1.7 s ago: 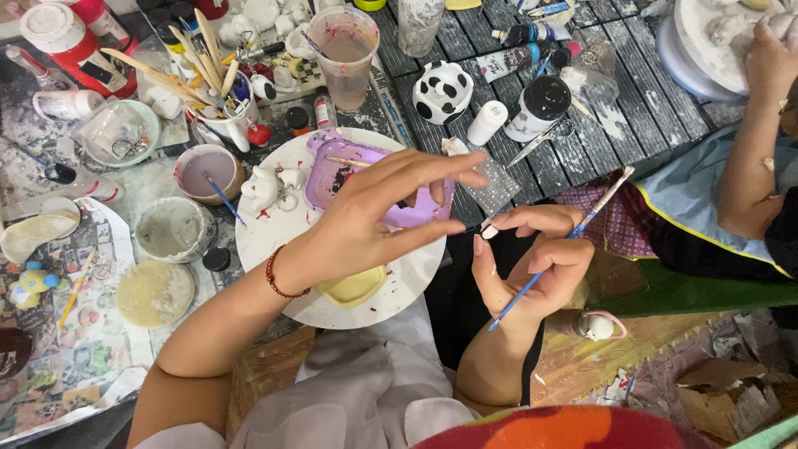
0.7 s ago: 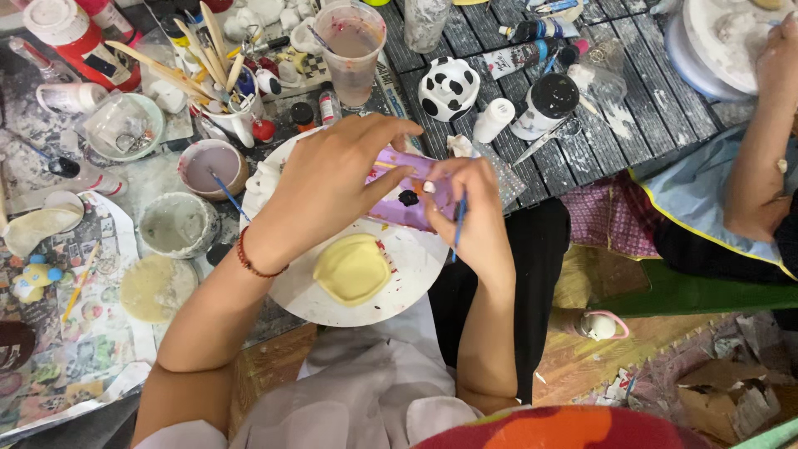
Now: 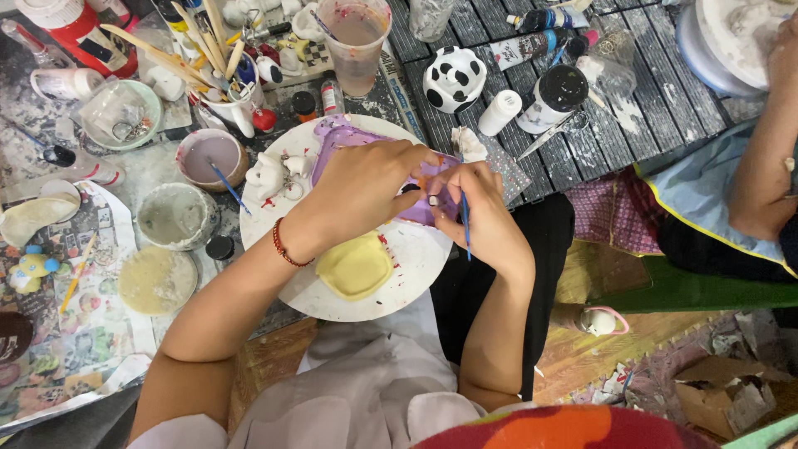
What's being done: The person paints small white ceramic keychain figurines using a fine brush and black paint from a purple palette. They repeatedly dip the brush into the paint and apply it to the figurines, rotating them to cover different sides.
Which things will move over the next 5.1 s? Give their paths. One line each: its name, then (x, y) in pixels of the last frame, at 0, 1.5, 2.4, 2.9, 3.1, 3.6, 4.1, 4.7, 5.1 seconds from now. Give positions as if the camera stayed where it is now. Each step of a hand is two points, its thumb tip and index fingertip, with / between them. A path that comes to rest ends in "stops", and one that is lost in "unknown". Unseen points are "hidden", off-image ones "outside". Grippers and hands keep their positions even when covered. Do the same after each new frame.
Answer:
small white ceramic figurine: (433, 200) (434, 203) (449, 201) (453, 207) stops
fine blue-handled paintbrush: (465, 215) (511, 194) (553, 201) (614, 234) (608, 269) (566, 281) (570, 272) (566, 281) (583, 291)
left hand: (417, 195)/(430, 163) (426, 198)/(429, 188) (437, 210)/(442, 189) (446, 221)/(439, 197) (449, 225)/(445, 197) (448, 224)/(450, 202) (445, 222)/(453, 201) stops
right hand: (436, 217)/(455, 198) (476, 190)/(501, 184) (559, 192)/(543, 183) (615, 236)/(599, 225) (613, 267)/(585, 249) (537, 266)/(544, 244) (542, 253)/(544, 236) (533, 262)/(538, 240) (559, 276)/(568, 254)

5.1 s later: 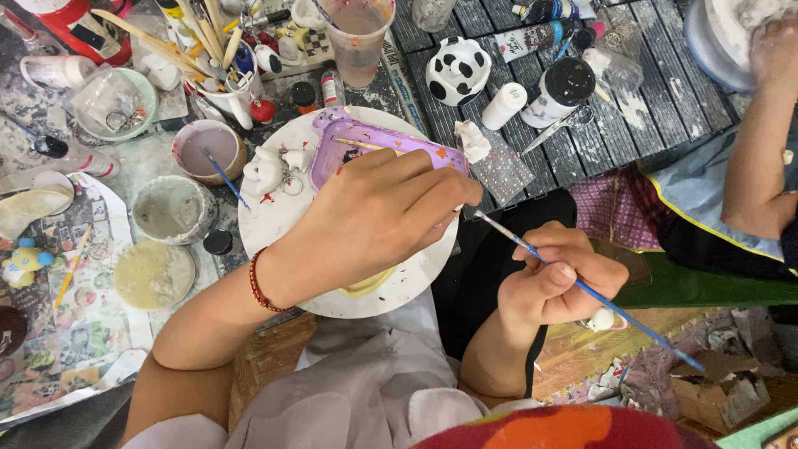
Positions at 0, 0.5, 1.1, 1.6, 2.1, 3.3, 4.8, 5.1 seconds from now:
small white ceramic figurine: (459, 207) (458, 208) (458, 206) (458, 209) hidden hidden (446, 194) (442, 189)
fine blue-handled paintbrush: (586, 288) (566, 285) (558, 299) (573, 285) (575, 278) (573, 293) (584, 259) (483, 191)
left hand: (444, 213)/(458, 199) (444, 214)/(459, 197) (443, 216)/(459, 196) (444, 218)/(461, 198) (442, 219)/(465, 201) (443, 219)/(466, 200) (430, 221)/(450, 185) (382, 167)/(392, 150)
right hand: (562, 273)/(571, 251) (535, 262)/(529, 246) (530, 280)/(522, 257) (563, 262)/(561, 251) (566, 252)/(558, 243) (561, 268)/(559, 255) (568, 227)/(559, 225) (451, 180)/(456, 189)

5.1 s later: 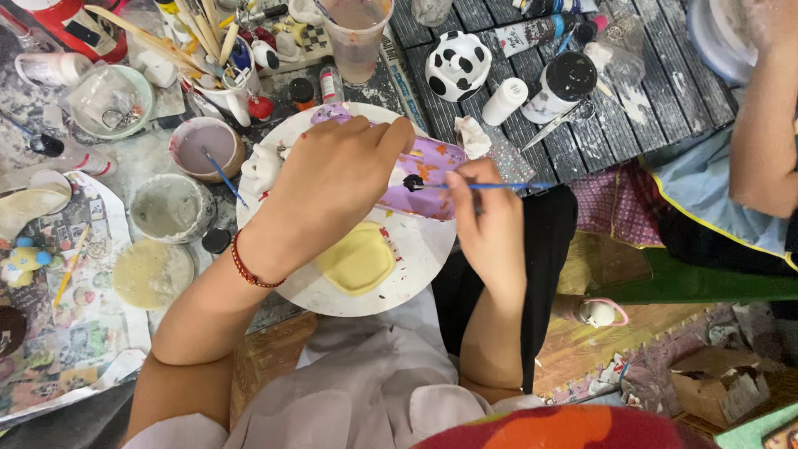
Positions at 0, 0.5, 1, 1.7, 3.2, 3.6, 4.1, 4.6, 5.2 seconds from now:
small white ceramic figurine: (445, 185) (438, 177) (431, 168) hidden hidden (458, 201) (464, 210) (463, 226) (463, 223)
fine blue-handled paintbrush: (486, 186) (450, 176) (536, 187) (557, 290) (555, 290) (555, 287) (565, 296) (561, 316) (545, 319)
left hand: (383, 162)/(393, 144) (373, 159)/(381, 146) (423, 181)/(434, 154) (443, 219)/(468, 186) (440, 216)/(465, 188) (443, 217)/(464, 185) (451, 226)/(460, 183) (448, 241)/(454, 184) (454, 241)/(451, 184)
right hand: (453, 175)/(459, 184) (422, 167)/(428, 169) (510, 160)/(500, 166) (540, 287)/(548, 256) (540, 277)/(545, 252) (539, 271)/(545, 249) (566, 291)/(560, 267) (556, 308)/(554, 281) (546, 325)/(549, 295)

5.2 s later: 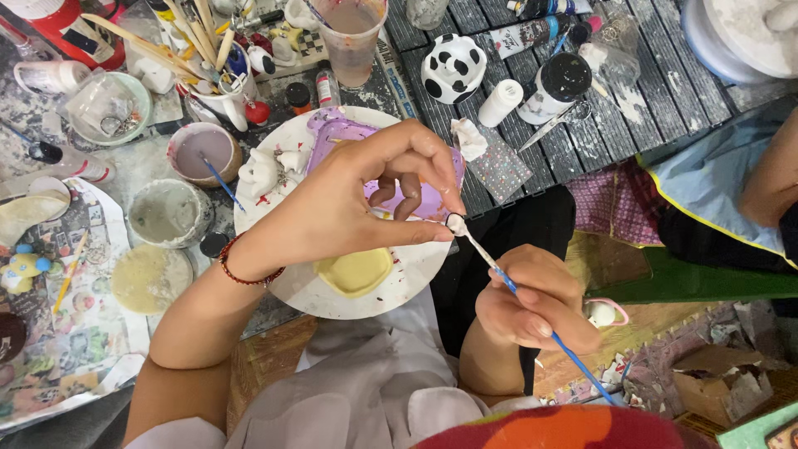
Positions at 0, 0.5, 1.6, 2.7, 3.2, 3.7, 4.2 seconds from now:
small white ceramic figurine: (455, 223) (455, 221) (451, 205) (447, 204) (444, 206) (443, 207) (449, 215)
fine blue-handled paintbrush: (540, 318) (543, 318) (570, 309) (564, 302) (552, 297) (576, 287) (567, 293)
left hand: (447, 241)/(442, 185) (442, 237)/(441, 182) (446, 219)/(437, 176) (445, 220)/(436, 173) (444, 221)/(436, 174) (443, 222)/(435, 171) (440, 226)/(438, 177)
right hand: (540, 323)/(544, 293) (544, 319)/(544, 291) (548, 298)/(550, 271) (525, 273)/(511, 260) (511, 270)/(508, 253) (539, 264)/(532, 251) (535, 282)/(537, 254)

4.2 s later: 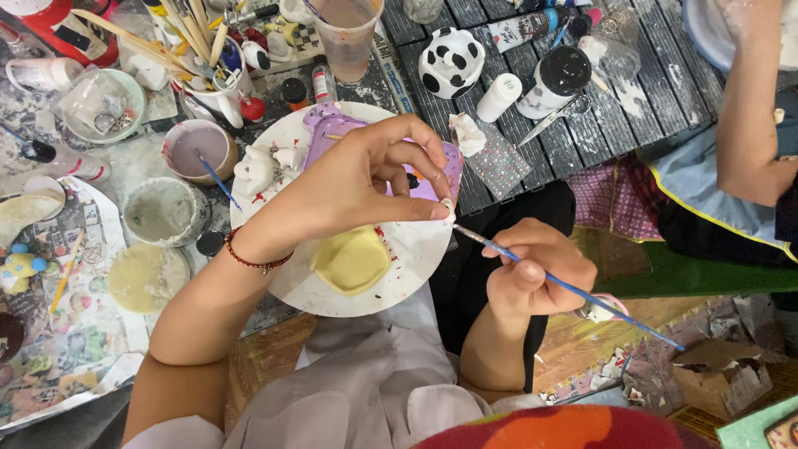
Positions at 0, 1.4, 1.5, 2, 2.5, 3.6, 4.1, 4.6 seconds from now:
small white ceramic figurine: (448, 210) (448, 216) (448, 216) (454, 222) (453, 224) (452, 230) (457, 225) (458, 221)
fine blue-handled paintbrush: (567, 287) (575, 280) (581, 274) (592, 282) (571, 300) (586, 298) (565, 316) (592, 300)
left hand: (439, 221)/(436, 171) (442, 229)/(439, 186) (442, 228)/(438, 186) (443, 231)/(442, 192) (443, 232)/(446, 192) (437, 234)/(442, 197) (441, 226)/(447, 191) (439, 219)/(452, 183)
right hand: (534, 277)/(537, 248) (538, 262)/(549, 245) (550, 253)/(558, 240) (564, 265)/(567, 244) (543, 294)/(545, 262) (565, 288)/(558, 260) (552, 306)/(552, 278) (590, 293)/(579, 267)

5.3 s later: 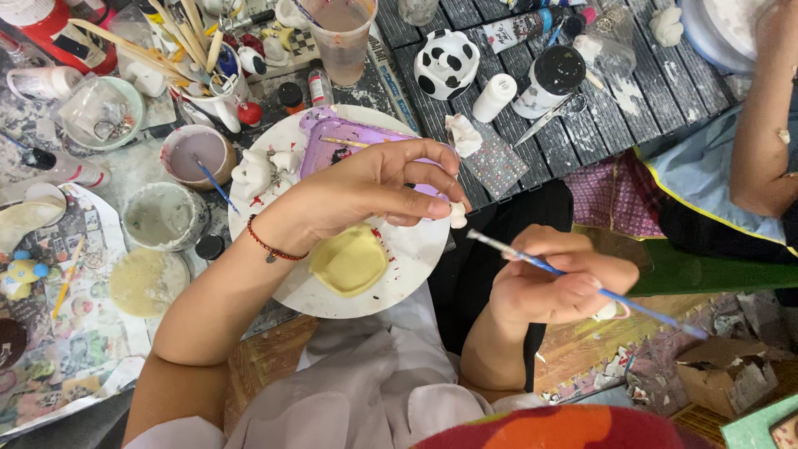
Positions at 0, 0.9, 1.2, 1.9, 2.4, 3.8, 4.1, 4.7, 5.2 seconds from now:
small white ceramic figurine: (456, 215) (458, 206) (458, 198) (456, 197) (456, 193) stops
fine blue-handled paintbrush: (587, 284) (564, 237) (574, 262) (572, 250) (578, 234) (587, 228) (582, 222) (582, 243) (567, 239)
left hand: (437, 213)/(455, 178) (437, 201)/(457, 169) (437, 193)/(457, 161) (436, 192)/(456, 161) (437, 187)/(453, 158) (440, 186)/(447, 148) (437, 185)/(444, 141) (437, 184)/(443, 142) (440, 187)/(447, 148)
right hand: (592, 274)/(572, 253) (568, 235)/(553, 220) (578, 255)/(571, 235) (568, 246)/(563, 226) (583, 225)/(563, 221) (581, 215)/(567, 216) (580, 211)/(562, 210) (572, 234)/(568, 221) (564, 227)/(557, 215)

